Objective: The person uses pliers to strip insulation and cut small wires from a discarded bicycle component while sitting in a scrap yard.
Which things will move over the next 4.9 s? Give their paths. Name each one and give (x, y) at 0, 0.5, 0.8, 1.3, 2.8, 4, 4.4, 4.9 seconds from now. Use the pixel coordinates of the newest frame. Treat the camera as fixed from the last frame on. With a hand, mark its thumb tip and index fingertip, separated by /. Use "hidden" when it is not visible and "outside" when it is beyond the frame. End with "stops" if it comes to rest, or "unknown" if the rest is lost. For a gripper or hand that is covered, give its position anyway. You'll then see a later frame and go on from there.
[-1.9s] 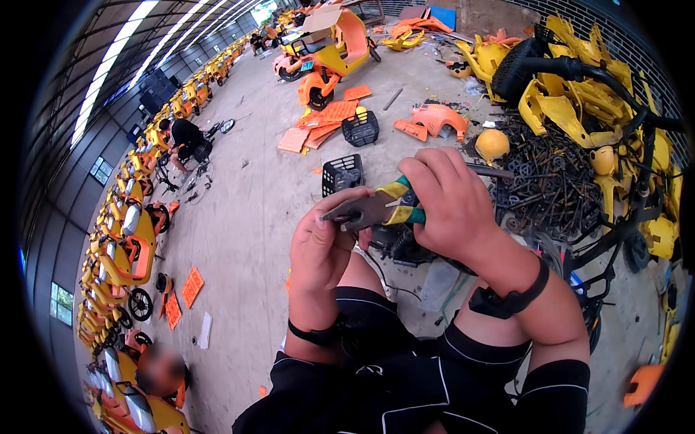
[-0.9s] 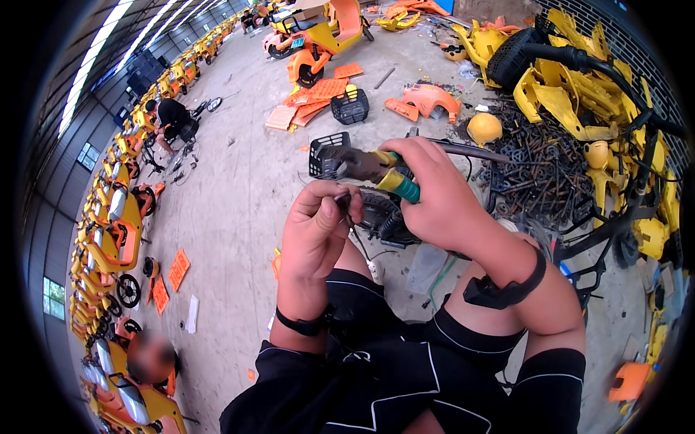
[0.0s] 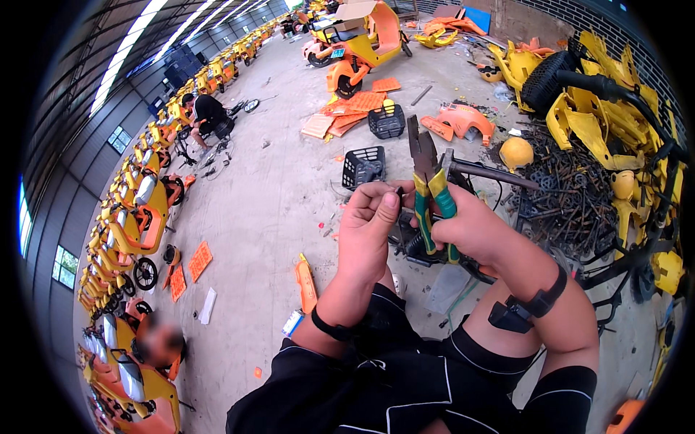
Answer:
pliers with green and yellow handles: (429, 182) (407, 186) (416, 185) (410, 195) (404, 202) (416, 214) stops
thin black wire: (400, 193) (387, 196) (390, 193) (383, 195) (373, 251) (386, 258) stops
left hand: (391, 195)/(393, 190) (374, 194)/(383, 189) (379, 196)/(396, 193) (363, 196)/(389, 196) (356, 225)/(370, 213) (361, 235)/(376, 232) stops
right hand: (428, 228)/(409, 201) (415, 238)/(388, 208) (419, 234)/(393, 197) (424, 239)/(395, 202) (436, 202)/(404, 162) (440, 208)/(417, 172) (439, 209)/(421, 177) (436, 209)/(422, 178)

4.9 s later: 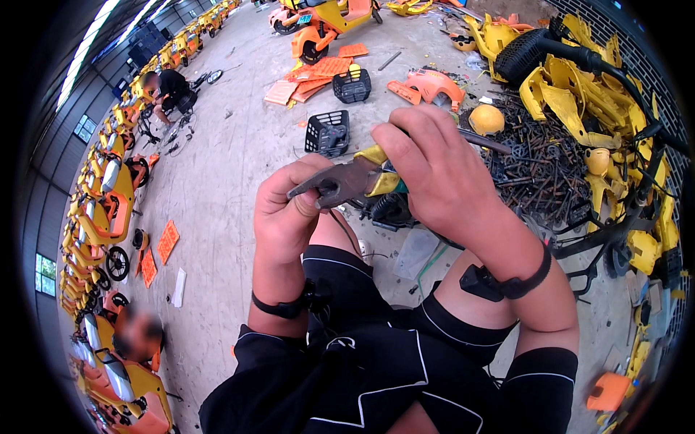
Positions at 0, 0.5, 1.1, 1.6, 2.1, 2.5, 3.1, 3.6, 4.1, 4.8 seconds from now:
pliers with green and yellow handles: (374, 173) (372, 172) (373, 180) (415, 112) (405, 125) (385, 158) (375, 161) (374, 166) (385, 158) (427, 127)
thin black wire: (340, 220) (337, 220) (329, 222) (331, 203) (350, 184) (356, 198) (346, 201) (342, 202) (332, 201) (358, 190)
left hand: (309, 198)/(329, 189) (308, 195)/(326, 184) (307, 195)/(323, 189) (306, 182)/(322, 186) (331, 168)/(349, 173) (332, 176)/(345, 155) (319, 183)/(333, 163) (316, 187)/(326, 165) (321, 176)/(334, 177) (348, 158)/(367, 172)
right hand: (400, 165)/(383, 128) (398, 168)/(384, 132) (401, 173)/(391, 153) (398, 151)/(397, 138) (396, 160)/(392, 128) (417, 163)/(388, 115) (407, 157)/(385, 121) (406, 160)/(384, 129) (404, 160)/(400, 133) (411, 137)/(405, 138)

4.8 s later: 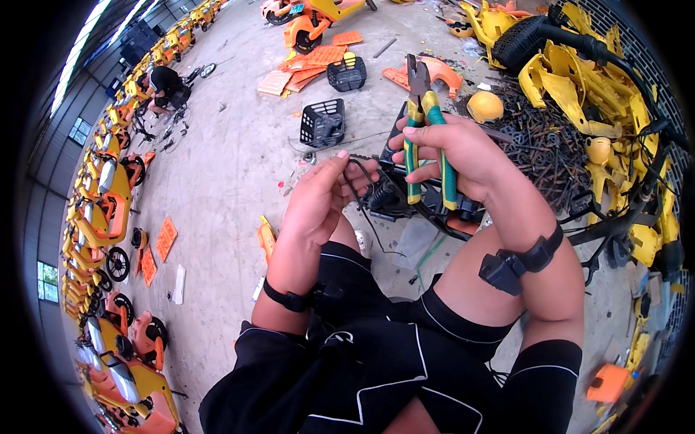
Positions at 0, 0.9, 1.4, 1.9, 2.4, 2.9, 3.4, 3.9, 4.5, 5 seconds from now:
pliers with green and yellow handles: (425, 117) (400, 121) (372, 164) (374, 166) (377, 171) (379, 174) (432, 117) (407, 113) (374, 155) (368, 156)
thin black wire: (352, 184) (341, 180) (337, 210) (347, 218) (348, 218) (344, 220) (337, 191) (348, 186) (344, 205) (339, 209)
left hand: (340, 151)/(361, 165) (314, 160)/(332, 169) (306, 194)/(325, 171) (309, 197)/(335, 178) (309, 202)/(333, 184) (313, 200)/(331, 188) (313, 167)/(336, 177) (328, 155)/(347, 173) (312, 188)/(331, 160) (304, 193)/(324, 166)
right hand: (407, 129)/(401, 128) (401, 153)/(393, 121) (412, 152)/(360, 111) (410, 154)/(364, 114) (404, 162)/(386, 129) (416, 169)/(394, 140) (411, 125)/(406, 129) (405, 152)/(400, 122) (406, 154)/(369, 110) (401, 151)/(365, 108)

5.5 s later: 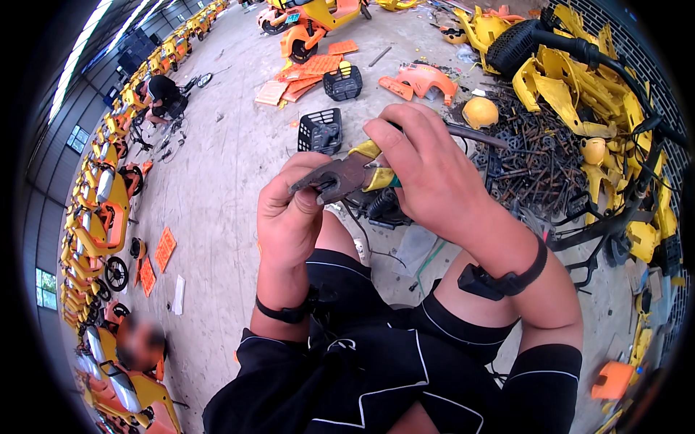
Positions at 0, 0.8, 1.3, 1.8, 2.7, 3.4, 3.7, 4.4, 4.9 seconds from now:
pliers with green and yellow handles: (371, 166) (371, 177) (447, 99) (392, 144) (379, 167) (372, 177) (377, 176) (432, 129) (401, 139)
thin black wire: (349, 212) (345, 217) (335, 203) (353, 195) (352, 213) (360, 213) (362, 208) (362, 196) (360, 202)
left hand: (305, 197)/(326, 180) (306, 208)/(321, 188) (295, 199)/(314, 196) (320, 183)/(343, 180) (315, 204)/(326, 171) (305, 208)/(313, 174) (308, 206)/(312, 169) (321, 197)/(335, 193) (328, 163)/(347, 181)
right hand: (399, 163)/(374, 126) (394, 165)/(387, 138) (420, 107)/(416, 115) (407, 167)/(390, 118) (410, 161)/(386, 124) (405, 176)/(382, 138) (401, 168)/(398, 151) (413, 133)/(406, 139) (409, 164)/(400, 114)

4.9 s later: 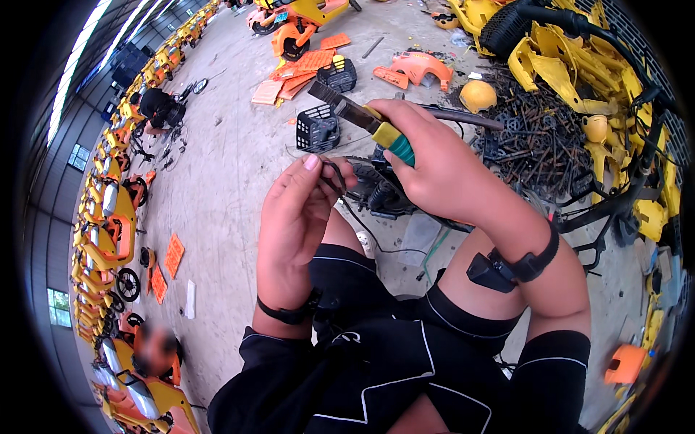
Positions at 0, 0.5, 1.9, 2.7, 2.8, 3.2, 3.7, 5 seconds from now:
pliers with green and yellow handles: (378, 128) (386, 133) (348, 162) (362, 165) (360, 163) (387, 118) (464, 102) (262, 206)
thin black wire: (341, 196) (334, 200) (337, 216) (350, 216) (348, 213) (333, 194) (342, 157) (383, 226)
left hand: (306, 160)/(326, 176) (308, 163)/(326, 184) (290, 204)/(307, 184) (294, 202)/(312, 177) (295, 194)/(314, 176) (305, 170)/(319, 169) (328, 163)/(344, 163) (372, 207)/(379, 212)
right hand: (389, 153)/(374, 103) (376, 165)/(367, 148) (375, 150)/(344, 112) (383, 160)/(368, 134) (384, 162)/(374, 137) (396, 136)/(403, 112) (460, 72)/(449, 79) (328, 273)/(317, 244)

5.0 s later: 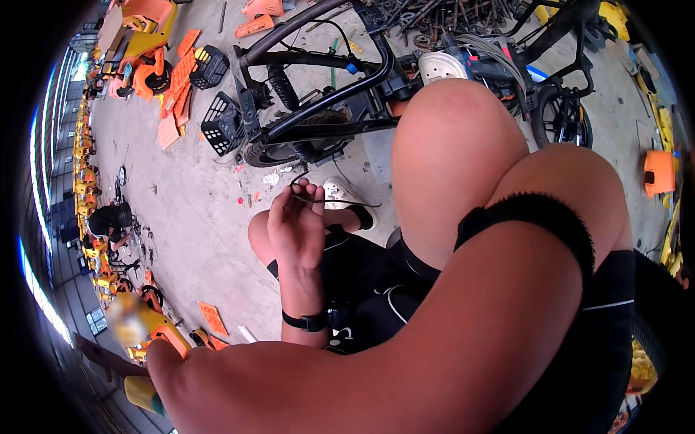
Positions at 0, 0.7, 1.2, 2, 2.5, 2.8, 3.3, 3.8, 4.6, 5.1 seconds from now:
pliers with green and yellow handles: (139, 388) (164, 216) (106, 110) (102, 101) (114, 112) (119, 126) (139, 143) (144, 239) (127, 272) (112, 204)
thin black wire: (309, 199) (231, 219) (140, 247) (158, 259) (180, 243) (193, 240) (172, 276) (188, 337) (175, 361) (160, 353)
left hand: (283, 189)/(294, 188) (231, 194)/(236, 181) (136, 264)/(147, 250) (130, 251)/(149, 262) (143, 228)/(172, 239) (158, 230)/(182, 236) (140, 285)/(162, 273) (142, 340)/(139, 302) (144, 350)/(146, 329) (138, 350)/(144, 331)
right hand: (238, 376)/(215, 343) (185, 278)/(193, 242) (115, 188)/(105, 153) (144, 193)/(121, 151) (154, 202)/(134, 156) (160, 205)/(142, 167) (206, 183)/(149, 152) (184, 185)/(92, 207) (132, 174)/(41, 255) (155, 193)/(49, 195)

